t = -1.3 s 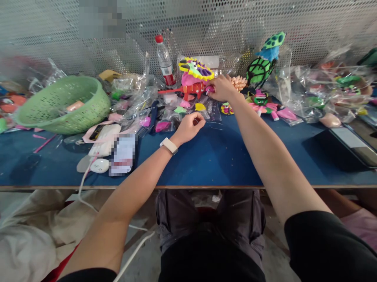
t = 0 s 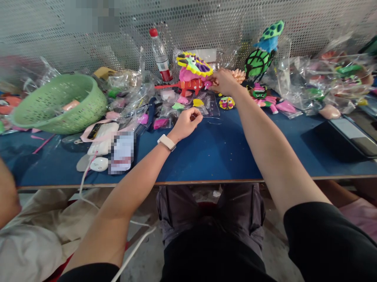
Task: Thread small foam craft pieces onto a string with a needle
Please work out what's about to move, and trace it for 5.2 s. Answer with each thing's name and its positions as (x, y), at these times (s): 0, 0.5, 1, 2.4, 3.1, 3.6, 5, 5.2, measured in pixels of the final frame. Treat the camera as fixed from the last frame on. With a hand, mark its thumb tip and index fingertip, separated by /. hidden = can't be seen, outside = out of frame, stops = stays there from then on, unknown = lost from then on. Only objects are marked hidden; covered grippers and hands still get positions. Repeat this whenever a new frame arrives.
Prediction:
left hand: (204, 116)/(198, 120) (203, 116)/(198, 120) (202, 116)/(198, 120) (208, 114)/(204, 118) (215, 117)/(207, 123) (208, 116)/(204, 121) (207, 115)/(207, 116) (208, 113)/(206, 116)
right hand: (204, 91)/(206, 85) (203, 91)/(204, 84) (202, 91)/(205, 85) (207, 101)/(215, 107) (202, 110)/(208, 95) (207, 114)/(202, 113) (204, 116)/(209, 121) (205, 115)/(209, 120)

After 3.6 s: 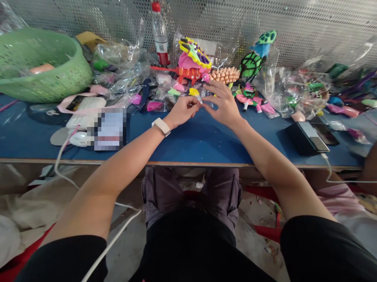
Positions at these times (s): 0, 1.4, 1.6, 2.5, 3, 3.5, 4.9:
thin clear string with needle: (202, 105) (202, 106) (201, 104) (203, 105) (206, 113) stops
left hand: (202, 106)/(197, 110) (201, 105)/(201, 107) (202, 104)/(200, 106) (206, 101)/(200, 105) (200, 110)/(201, 111) (201, 113)/(204, 116) (200, 115)/(206, 111)
right hand: (201, 104)/(196, 103) (198, 105)/(202, 112) (199, 104)/(202, 111) (198, 105)/(204, 107) (201, 112)/(206, 113) (201, 116)/(208, 114) (202, 117)/(204, 115)

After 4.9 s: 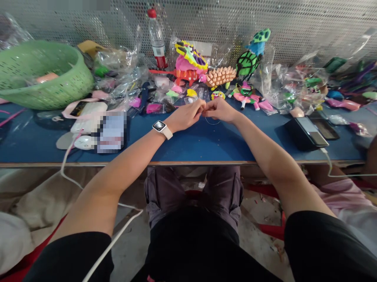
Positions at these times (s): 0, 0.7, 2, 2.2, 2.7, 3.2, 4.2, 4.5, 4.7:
thin clear string with needle: (206, 114) (204, 114) (201, 108) (203, 107) (202, 108) (203, 112) (204, 116) stops
left hand: (198, 115)/(204, 111) (200, 112)/(203, 108) (202, 107)/(201, 99) (201, 106)/(199, 102) (199, 108)/(201, 108) (199, 110)/(198, 115) (200, 117)/(198, 120) stops
right hand: (200, 117)/(202, 115) (199, 115)/(205, 113) (199, 113)/(204, 109) (200, 106)/(206, 106) (199, 109)/(206, 109) (199, 112)/(206, 111) (199, 118)/(203, 118) stops

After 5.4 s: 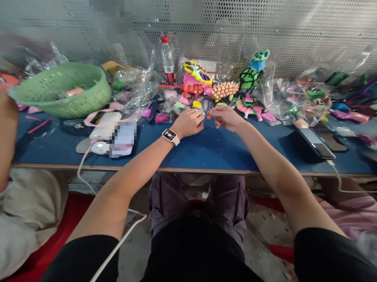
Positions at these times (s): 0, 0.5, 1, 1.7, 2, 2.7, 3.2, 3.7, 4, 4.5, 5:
left hand: (200, 122)/(202, 123) (211, 117)/(206, 123) (203, 104)/(201, 112) (204, 103)/(203, 118) (205, 103)/(205, 116) (208, 109)/(203, 123) (210, 110)/(209, 122) (205, 109)/(208, 118) (208, 112)/(206, 121) (205, 109)/(200, 120) (204, 112)/(200, 127)
right hand: (203, 114)/(208, 114) (209, 99)/(209, 107) (212, 97)/(211, 97) (205, 108)/(210, 106) (206, 107)/(210, 109) (206, 112)/(210, 111) (206, 111)/(213, 110) (207, 107)/(214, 105) (204, 113)/(211, 109) (208, 111)/(212, 109) (205, 115)/(210, 118)

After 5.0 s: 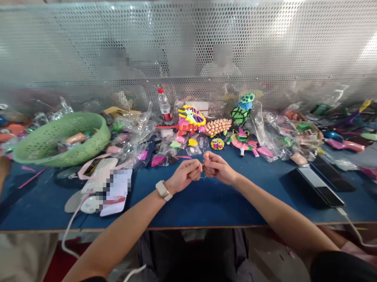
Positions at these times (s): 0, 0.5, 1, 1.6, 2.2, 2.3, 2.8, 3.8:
thin clear string with needle: (203, 168) (198, 158) (201, 156) (202, 158) (202, 157) (202, 157) (201, 156) (202, 160)
left hand: (200, 163)/(198, 174) (200, 152)/(198, 162) (201, 152)/(199, 159) (199, 153)/(200, 163) (204, 153)/(203, 164) (204, 152)/(203, 163) (199, 148)/(199, 160) (206, 154)/(202, 163)
right hand: (202, 164)/(207, 162) (199, 160)/(205, 156) (199, 157)/(206, 153) (202, 155)/(203, 156) (203, 154)/(202, 157) (203, 154)/(202, 156) (202, 157)/(204, 156) (207, 164)/(206, 159)

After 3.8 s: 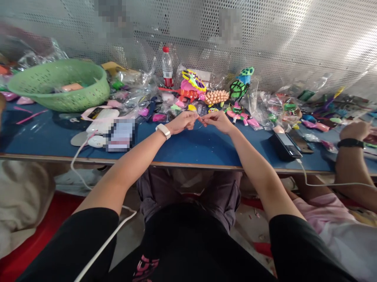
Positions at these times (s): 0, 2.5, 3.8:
thin clear string with needle: (199, 119) (195, 118) (188, 119)
left hand: (203, 114)/(198, 122) (192, 112)/(195, 116) (182, 102)/(181, 113)
right hand: (203, 121)/(202, 121) (212, 90)/(208, 89) (191, 118)/(191, 121)

